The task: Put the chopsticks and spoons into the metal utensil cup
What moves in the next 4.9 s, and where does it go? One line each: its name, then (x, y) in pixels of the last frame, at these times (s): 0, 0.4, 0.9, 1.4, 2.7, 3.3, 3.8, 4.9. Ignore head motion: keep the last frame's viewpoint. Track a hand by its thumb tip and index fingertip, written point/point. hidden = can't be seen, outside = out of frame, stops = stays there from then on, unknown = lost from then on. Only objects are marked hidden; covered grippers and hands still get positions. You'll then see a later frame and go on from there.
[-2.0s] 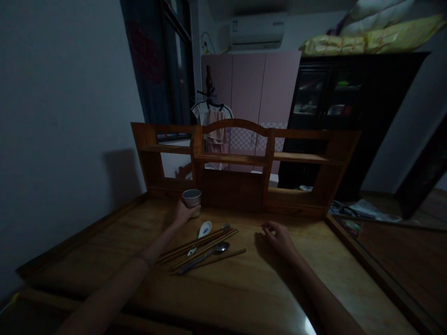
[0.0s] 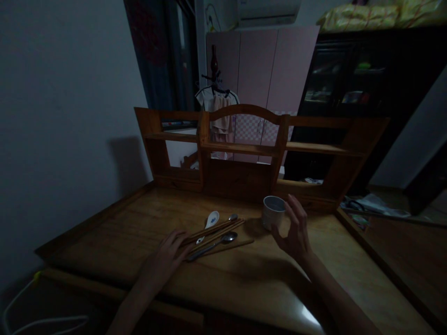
pair of wooden chopsticks: (222, 248) (222, 248) (222, 248) (220, 246) (220, 247) (221, 246) (232, 231) (256, 215)
left hand: (189, 247)/(192, 237) (191, 253)/(190, 246) (190, 251)/(191, 250) (184, 252)/(188, 250) (186, 257)/(189, 257) (188, 254)/(187, 257) (199, 255)/(203, 251) (245, 258)/(248, 245)
right hand: (273, 224)/(286, 204) (254, 240)/(246, 224) (254, 239)/(248, 239) (255, 236)/(251, 237) (256, 237)/(251, 230) (254, 237)/(251, 236) (263, 217)/(259, 213) (255, 218)/(257, 218)

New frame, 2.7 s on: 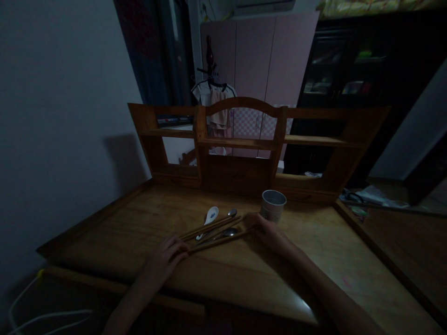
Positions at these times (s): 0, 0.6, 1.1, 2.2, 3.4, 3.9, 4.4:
pair of wooden chopsticks: (219, 241) (220, 240) (230, 225) (253, 209) (252, 212) (248, 219) (245, 225)
left hand: (185, 251)/(189, 252) (187, 249)/(187, 252) (198, 249)/(202, 245) (243, 251)/(246, 238) (243, 254)/(246, 241) (245, 248)/(249, 247) (246, 243)/(249, 243)
right hand: (254, 231)/(249, 223) (252, 230)/(249, 229) (260, 210)/(257, 207) (252, 211)/(255, 212) (251, 215)/(253, 218) (246, 228)/(248, 227) (243, 235)/(247, 236)

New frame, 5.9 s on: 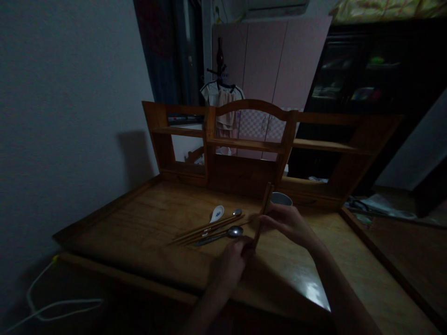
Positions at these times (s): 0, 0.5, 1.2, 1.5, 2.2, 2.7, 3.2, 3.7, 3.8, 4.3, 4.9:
pair of wooden chopsticks: (262, 218) (259, 220) (257, 217) (259, 214) (296, 172) (284, 190) (283, 190) (283, 191) (283, 191) (283, 192) (284, 189)
right hand: (263, 220)/(263, 220) (258, 224)/(259, 226) (255, 220)/(257, 222) (257, 213)/(260, 216) (300, 166)/(298, 170) (284, 186)/(287, 190) unknown

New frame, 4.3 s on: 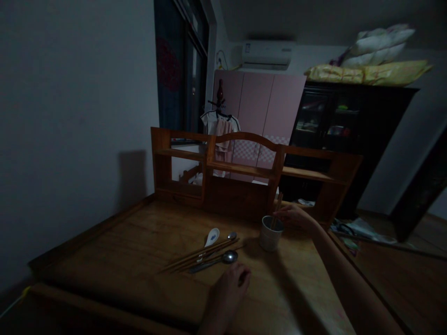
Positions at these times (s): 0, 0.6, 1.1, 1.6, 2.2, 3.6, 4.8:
pair of wooden chopsticks: (207, 256) (207, 256) (207, 256) (212, 252) (213, 247) (271, 225) (262, 229)
left hand: (247, 276)/(252, 276) (248, 275)/(252, 276) (215, 253)/(219, 251) (194, 255)/(194, 253) (191, 249)/(190, 248) (259, 247)/(260, 246) (262, 251)/(262, 257)
right hand: (276, 214)/(279, 218) (282, 199)/(283, 200) (247, 239)/(240, 232) (247, 248)/(240, 248) (244, 246)/(241, 247) (271, 223)/(270, 222) (262, 234)/(261, 232)

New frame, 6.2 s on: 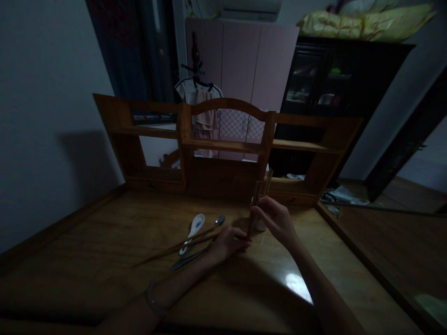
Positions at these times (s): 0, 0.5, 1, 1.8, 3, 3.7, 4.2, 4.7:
pair of wooden chopsticks: (254, 210) (316, 170) (289, 187) (276, 192) (275, 192) (278, 190) stops
wooden chopstick: (180, 246) (180, 246) (180, 246) (180, 246) (180, 246) (180, 246) (180, 246) (192, 240)
wooden chopstick: (191, 245) (191, 245) (191, 245) (191, 245) (191, 245) (191, 245) (191, 245) (206, 243)
left hand: (252, 245)/(252, 243) (253, 245)/(253, 241) (250, 243)/(254, 245) (250, 245)/(254, 246) (251, 246)/(254, 247) (251, 245)/(254, 247) (230, 215)/(234, 207) (212, 233)/(209, 229)
right hand: (254, 211)/(255, 207) (322, 168)/(321, 169) (293, 183)/(294, 183) (277, 190)/(279, 193) (272, 193)/(276, 198) (297, 188)/(303, 174) (238, 227)/(233, 218) (232, 235)/(227, 233)

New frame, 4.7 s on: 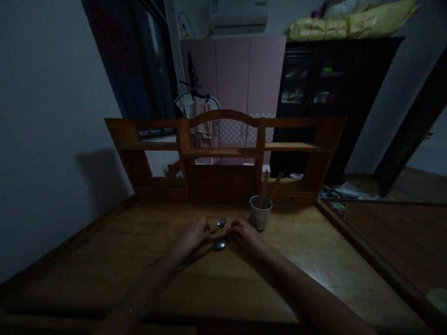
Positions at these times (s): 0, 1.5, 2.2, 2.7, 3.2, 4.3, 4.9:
wooden chopstick: (196, 241) (196, 212) (223, 207) (230, 223) (228, 227) (227, 228) (223, 215)
wooden chopstick: (208, 243) (219, 231) (244, 224) (245, 212) (237, 225) (235, 227) (237, 218)
left hand: (213, 234)/(210, 230) (203, 203)/(202, 201) (227, 208)/(227, 208) (232, 224)/(236, 222) (232, 227)/(236, 223) (230, 227)/(235, 220) (226, 221)/(231, 213)
right hand: (231, 234)/(227, 233) (248, 207)/(245, 209) (255, 208)/(259, 191) (250, 217)/(247, 208) (241, 228)/(234, 219) (241, 229)/(233, 219) (241, 226)/(233, 215)

